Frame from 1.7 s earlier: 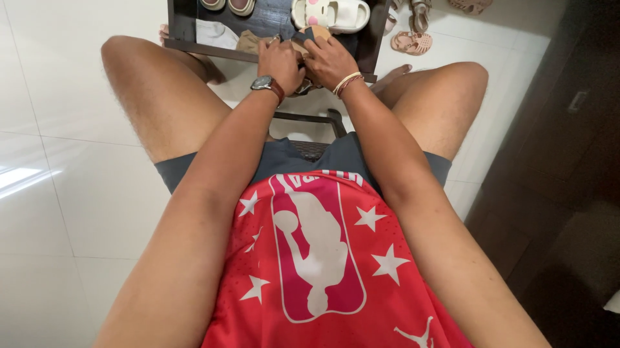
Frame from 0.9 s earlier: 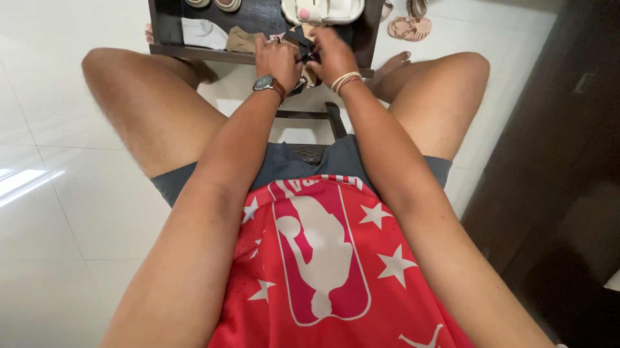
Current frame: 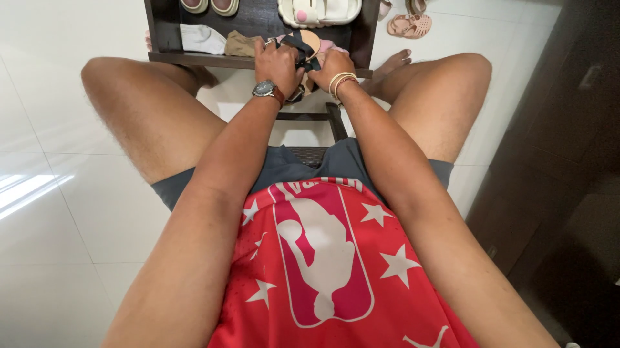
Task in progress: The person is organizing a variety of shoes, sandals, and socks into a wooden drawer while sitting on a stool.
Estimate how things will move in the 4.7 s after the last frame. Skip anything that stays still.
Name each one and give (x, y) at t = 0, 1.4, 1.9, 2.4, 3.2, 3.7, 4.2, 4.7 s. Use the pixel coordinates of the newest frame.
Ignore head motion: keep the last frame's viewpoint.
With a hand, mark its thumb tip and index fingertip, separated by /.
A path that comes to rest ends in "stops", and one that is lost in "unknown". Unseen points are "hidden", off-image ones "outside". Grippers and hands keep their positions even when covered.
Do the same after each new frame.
pair of tan sandals with black cross straps: (303, 55) (299, 32) (298, 23) (297, 18) (289, 14) (285, 18) (280, 13) (279, 14)
left hand: (304, 67)/(293, 66) (290, 42)/(293, 47) (291, 38)/(295, 39) (293, 31)/(292, 29) (295, 32)/(296, 24) (290, 43)/(286, 23) (286, 38)/(288, 21) (289, 47)/(292, 25)
right hand: (312, 74)/(324, 72) (300, 49)/(304, 53) (291, 66)/(300, 52) (295, 51)/(302, 26) (308, 39)/(295, 23) (298, 37)/(289, 22) (287, 23)/(286, 20) (295, 29)/(289, 22)

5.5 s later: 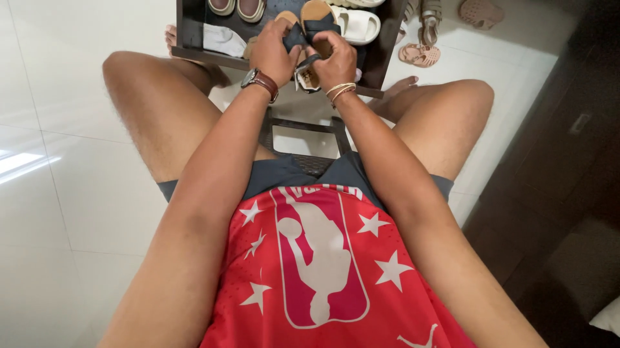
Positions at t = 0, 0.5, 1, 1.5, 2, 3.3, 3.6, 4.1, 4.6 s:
pair of tan sandals with black cross straps: (306, 41) (308, 40) (308, 32) outside outside outside stops
pair of white strappy sandals: (425, 20) (425, 20) (425, 20) (425, 20) (425, 20) (425, 20) (425, 20) (425, 20) (404, 25)
left hand: (298, 45)/(291, 32) (297, 47)/(296, 31) (282, 30)/(273, 15) (285, 80)/(280, 73) (292, 84)/(281, 76) (301, 75)/(289, 58) (306, 96)/(297, 89) (311, 99)/(301, 92) (308, 93)/(298, 91)
right hand: (310, 48)/(313, 42) (308, 48)/(315, 39) (315, 34)/(318, 30) outside outside outside (418, 45)/(415, 51) (416, 37)/(412, 37) (398, 41)/(406, 41)

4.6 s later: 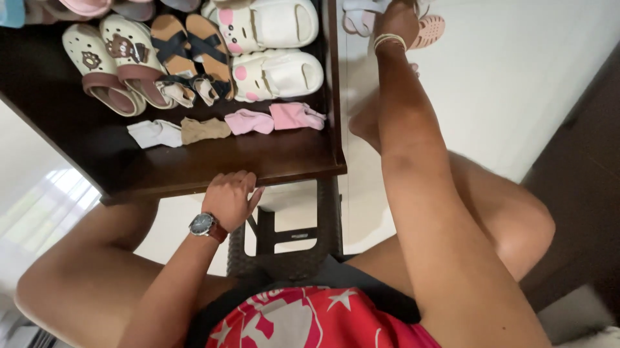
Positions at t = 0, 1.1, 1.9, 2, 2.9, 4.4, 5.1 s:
pair of white strappy sandals: (380, 15) (305, 312) (212, 340) (218, 328) (227, 253) (238, 212) (147, 153)
left hand: (261, 189)/(247, 193) (252, 261)/(236, 246) (255, 251)/(249, 238) (256, 240)/(251, 227) (236, 216)/(242, 206) (244, 226)/(244, 213) (249, 215)/(233, 187)
right hand: (384, 14)/(397, 10) (375, 170)/(374, 168) (259, 251)/(257, 252) (261, 249)/(257, 250) (279, 200)/(270, 202) (279, 179)/(273, 173) (190, 143)/(175, 142)

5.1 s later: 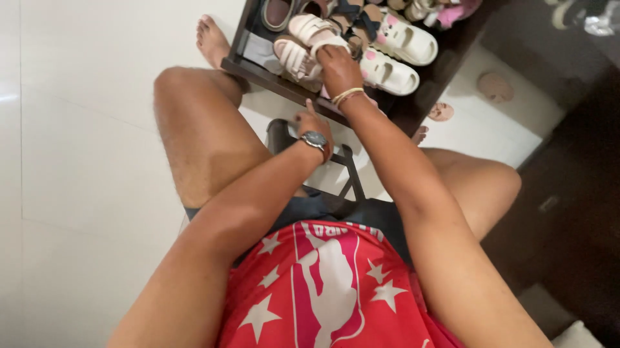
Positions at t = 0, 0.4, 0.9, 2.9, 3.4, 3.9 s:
pair of white strappy sandals: (308, 48) (277, 41) (275, 46) stops
pink jelly sandal: (495, 87) (495, 87) (495, 87) hidden (431, 83) (434, 93)
left hand: (327, 145)/(319, 121) (329, 156)/(326, 130) (331, 152)/(321, 128) (430, 153)/(426, 149) (429, 153)/(425, 149) (425, 157)/(422, 153)
right hand: (329, 66)/(321, 58) (292, 58)/(286, 49) (297, 69)/(281, 55) unknown

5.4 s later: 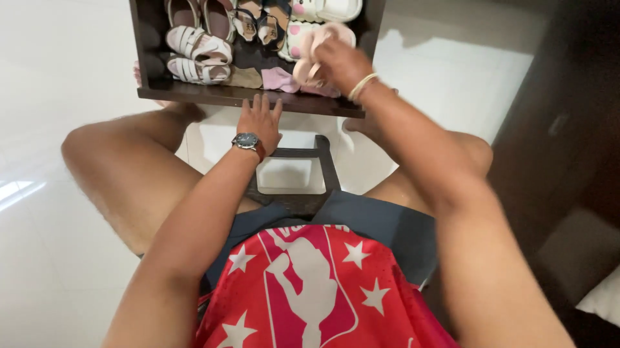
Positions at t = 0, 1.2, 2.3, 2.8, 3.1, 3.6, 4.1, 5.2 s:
pink jelly sandal: (318, 72) (309, 89) stops
pink jelly sandal: (325, 41) (310, 70) (319, 70) stops
left hand: (282, 136)/(280, 102) (284, 135)/(279, 105) (283, 140)/(281, 109) (287, 122)/(282, 92) (280, 119)/(273, 88) (265, 138)/(259, 108) (257, 101)/(256, 84) (258, 98)/(254, 83)
right hand: (323, 70)/(323, 63) (325, 75)/(328, 66) outside (306, 32)/outside (350, 102)/(363, 50) (319, 128)/(322, 77) outside outside

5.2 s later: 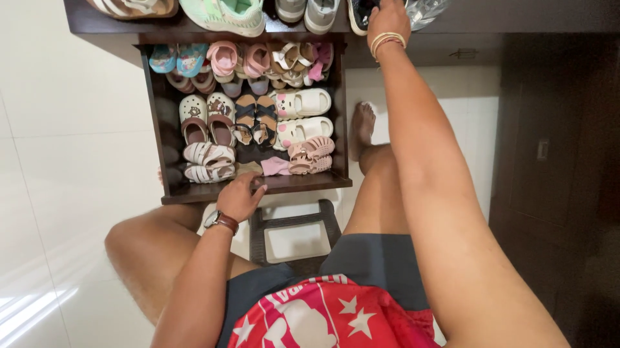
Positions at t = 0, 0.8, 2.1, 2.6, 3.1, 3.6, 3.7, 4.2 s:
pair of black sneakers with white soles: (368, 14) (314, 106) (252, 173) (262, 172) (266, 178) stops
left hand: (263, 188)/(259, 176) (266, 180)/(265, 164) (270, 183)/(265, 180) (267, 187)/(276, 182) (278, 192)/(279, 198) stops
right hand: (378, 8)/(381, 6) (335, 108)/(341, 111) (272, 168)/(278, 173) (287, 171)/(279, 171) (291, 190)/(288, 179) (294, 188)/(291, 173) (292, 189)/(294, 170) (290, 193)/(289, 175)

